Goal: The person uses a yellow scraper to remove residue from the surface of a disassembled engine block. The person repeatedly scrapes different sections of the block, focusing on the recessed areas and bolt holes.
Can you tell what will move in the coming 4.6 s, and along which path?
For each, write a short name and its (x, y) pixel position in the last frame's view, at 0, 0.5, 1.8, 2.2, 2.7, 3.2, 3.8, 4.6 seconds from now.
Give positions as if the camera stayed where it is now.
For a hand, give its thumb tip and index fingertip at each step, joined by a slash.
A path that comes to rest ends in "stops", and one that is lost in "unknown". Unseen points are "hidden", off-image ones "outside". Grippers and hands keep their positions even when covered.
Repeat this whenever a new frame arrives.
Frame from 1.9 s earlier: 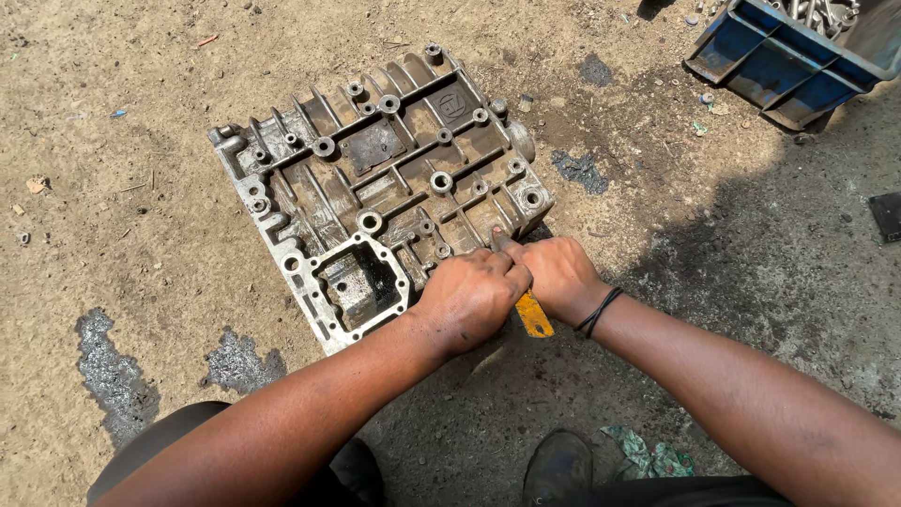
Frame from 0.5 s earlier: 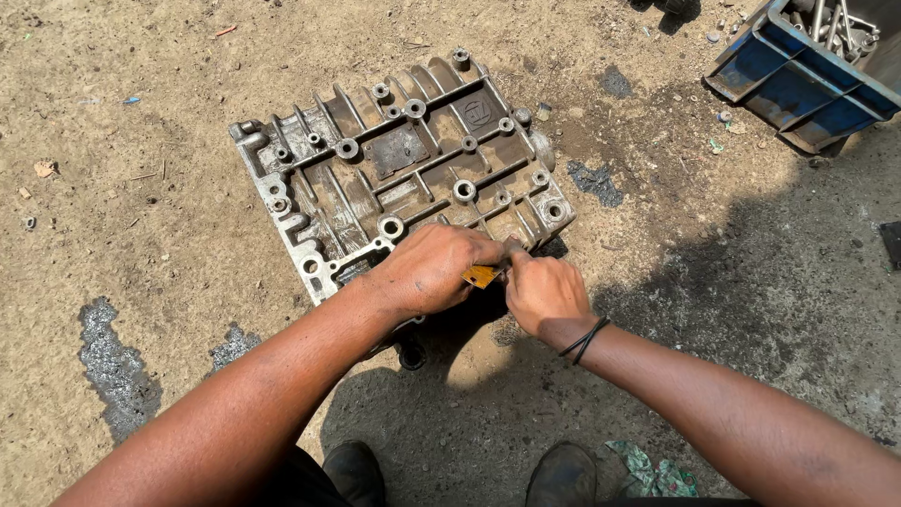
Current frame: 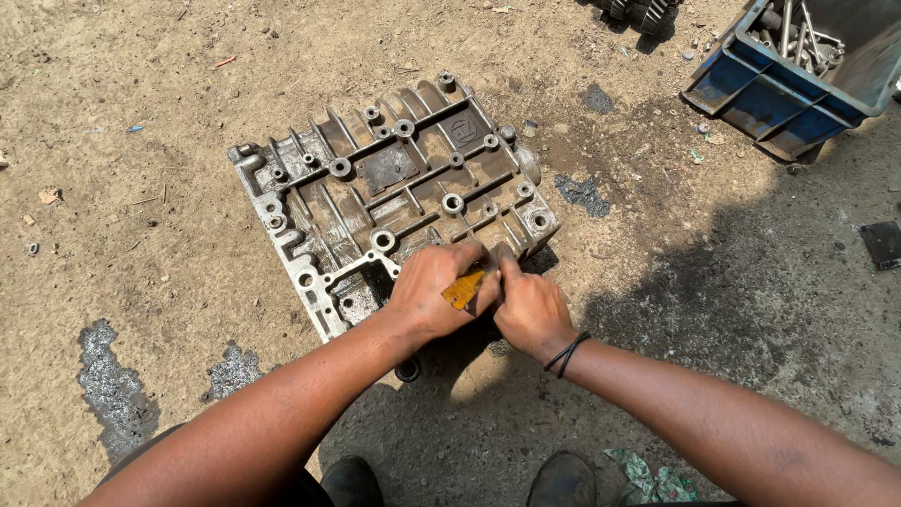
yellow hacksaw-blade scraper: (472, 283) (444, 256) (432, 262) (436, 258) (444, 259) (435, 259) (427, 267) (427, 258)
left hand: (495, 280)/(480, 273) (465, 252)/(465, 260) (464, 251)/(467, 259) (468, 245)/(472, 255) (475, 254)/(482, 260) (460, 248)/(465, 251) (457, 256)/(461, 258) (455, 247)/(460, 249)
right hand: (498, 291)/(506, 252) (479, 321)/(501, 245) (482, 323)/(501, 247) stops

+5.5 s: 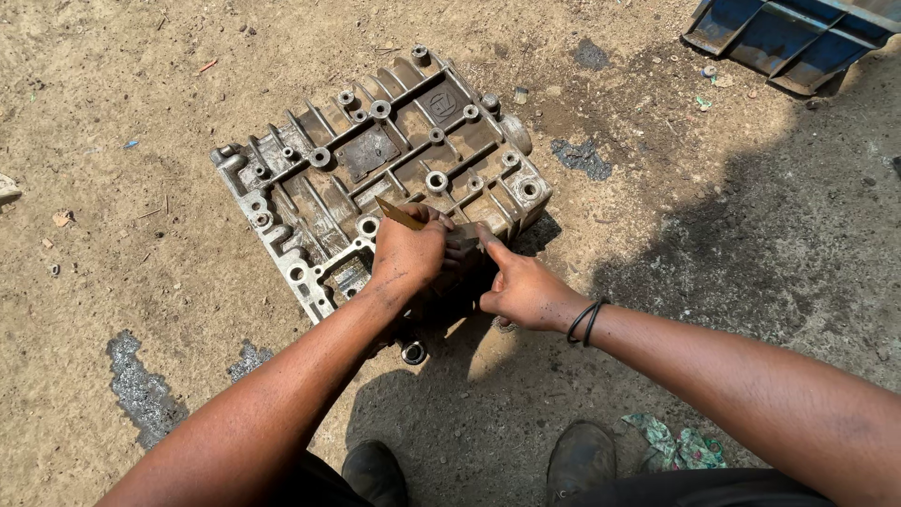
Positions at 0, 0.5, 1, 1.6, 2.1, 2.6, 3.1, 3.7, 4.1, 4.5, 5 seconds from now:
yellow hacksaw-blade scraper: (417, 224) (523, 162) (560, 163) (540, 174) (564, 207) (571, 147) (564, 156) (546, 160) (518, 142) (503, 160) (500, 150)
left hand: (444, 218)/(451, 229) (489, 234)/(485, 194) (397, 191)/(360, 168) (396, 193)/(362, 171) stops
right hand: (490, 299)/(487, 222) (505, 216)/(516, 224) (509, 226)/(527, 245) (495, 217)/(521, 244) (490, 210)/(509, 212) (508, 184)/(520, 189) (501, 183)/(505, 197) (485, 197)/(493, 224) (473, 202)/(505, 224) (471, 197)/(495, 210) (473, 206)/(495, 216)

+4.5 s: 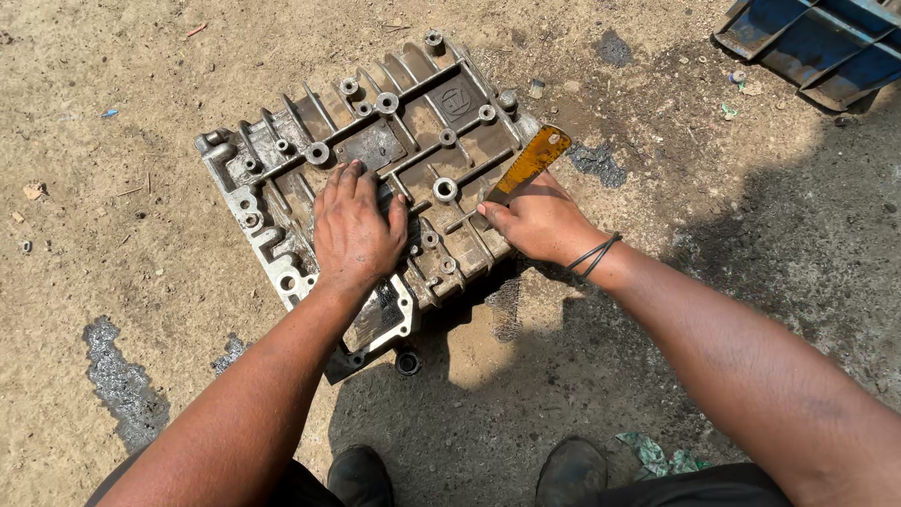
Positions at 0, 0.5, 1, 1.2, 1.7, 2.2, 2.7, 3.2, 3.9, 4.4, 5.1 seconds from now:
yellow hacksaw-blade scraper: (521, 172) (519, 161) (542, 158) (565, 151) (615, 185) (590, 202) (598, 190) (551, 200) (577, 299) (546, 272) (532, 255)
left hand: (397, 196)/(363, 170) (397, 195)/(362, 173) (393, 197)/(359, 172) (392, 198)/(360, 178) (396, 193)/(361, 178) (397, 197)/(360, 168) (406, 198)/(375, 166) (453, 215)/(458, 201) (416, 203)/(398, 181) stops
right hand: (483, 209)/(507, 223) (485, 219)/(506, 230) (489, 214)/(496, 223) (502, 208)/(519, 225) (538, 184)/(534, 191) (528, 194)/(517, 199) (519, 203)/(515, 196) (488, 234)/(503, 244) (530, 247)/(532, 250) (499, 239)/(510, 239) (498, 222)/(500, 226)

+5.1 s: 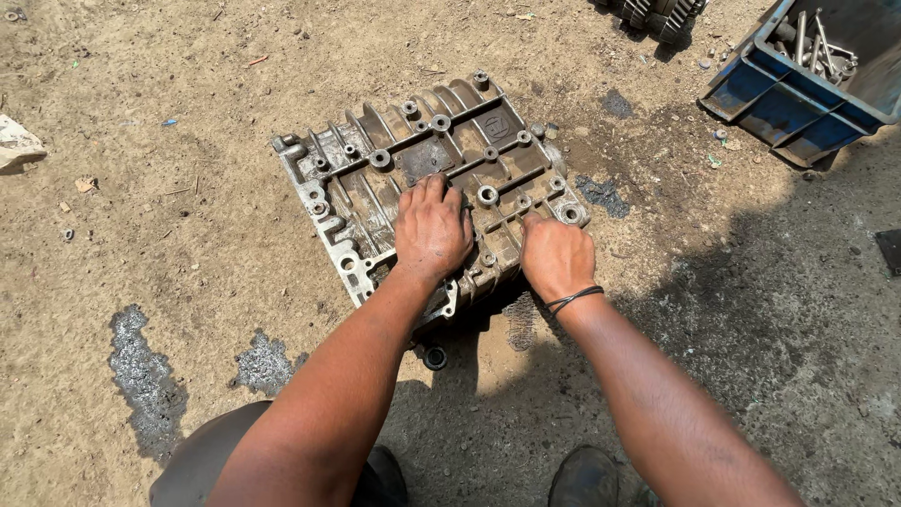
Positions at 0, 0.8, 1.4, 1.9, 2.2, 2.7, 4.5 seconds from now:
yellow hacksaw-blade scraper: (563, 259) (587, 271) (586, 277) (585, 282) (560, 269) (595, 287) hidden
right hand: (535, 229)/(535, 234) (539, 233)/(534, 235) (541, 230)/(535, 219) (539, 236)/(546, 229) (531, 242)/(538, 236) (557, 238)/(560, 233) (471, 225)/(472, 222)

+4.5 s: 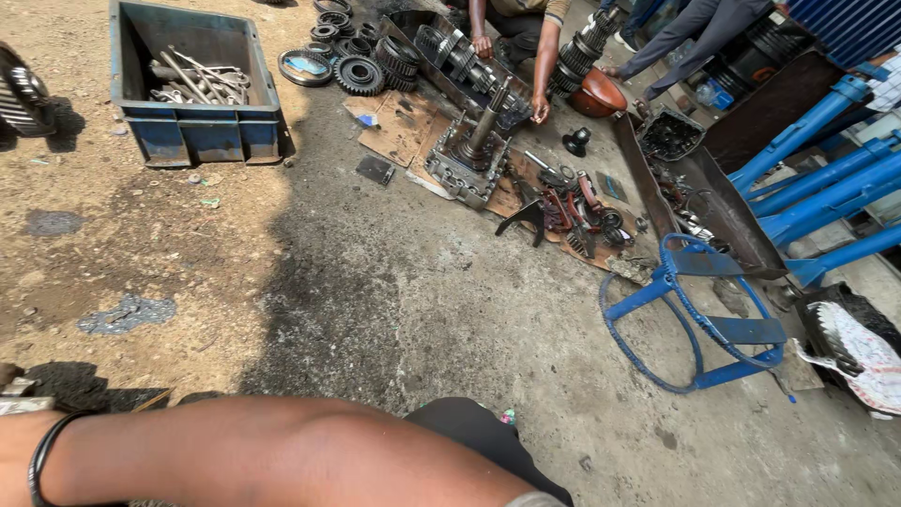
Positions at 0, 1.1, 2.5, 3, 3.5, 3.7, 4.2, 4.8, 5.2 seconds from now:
yellow hacksaw-blade scraper: hidden (123, 383) (36, 423) (40, 415) (102, 411) (165, 399) (176, 381) (179, 391) (157, 403)
right hand: (22, 499)/(30, 487) (39, 488)/(43, 484) outside outside outside (75, 481)/(85, 473) (114, 467)/(119, 465) (104, 463)/(97, 460) (91, 473)/(95, 472)

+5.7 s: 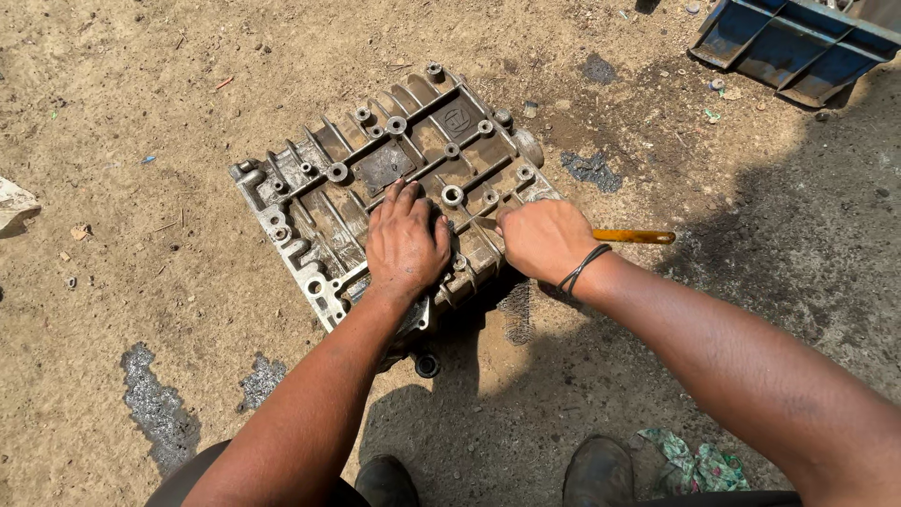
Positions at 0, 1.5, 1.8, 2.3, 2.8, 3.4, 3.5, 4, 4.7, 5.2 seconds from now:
yellow hacksaw-blade scraper: (577, 234) (616, 202) (621, 173) (626, 134) (599, 148) (624, 215) (623, 232) (584, 273) (596, 278) (585, 250)
right hand: (516, 234)/(518, 232) (560, 196)/(553, 195) (549, 182)/(555, 179) (538, 166)/(558, 161) (516, 182)/(540, 172) (560, 201)/(564, 196) (568, 214)/(565, 212) (558, 240)/(561, 238) (547, 257)/(545, 239) (546, 246)/(555, 249)

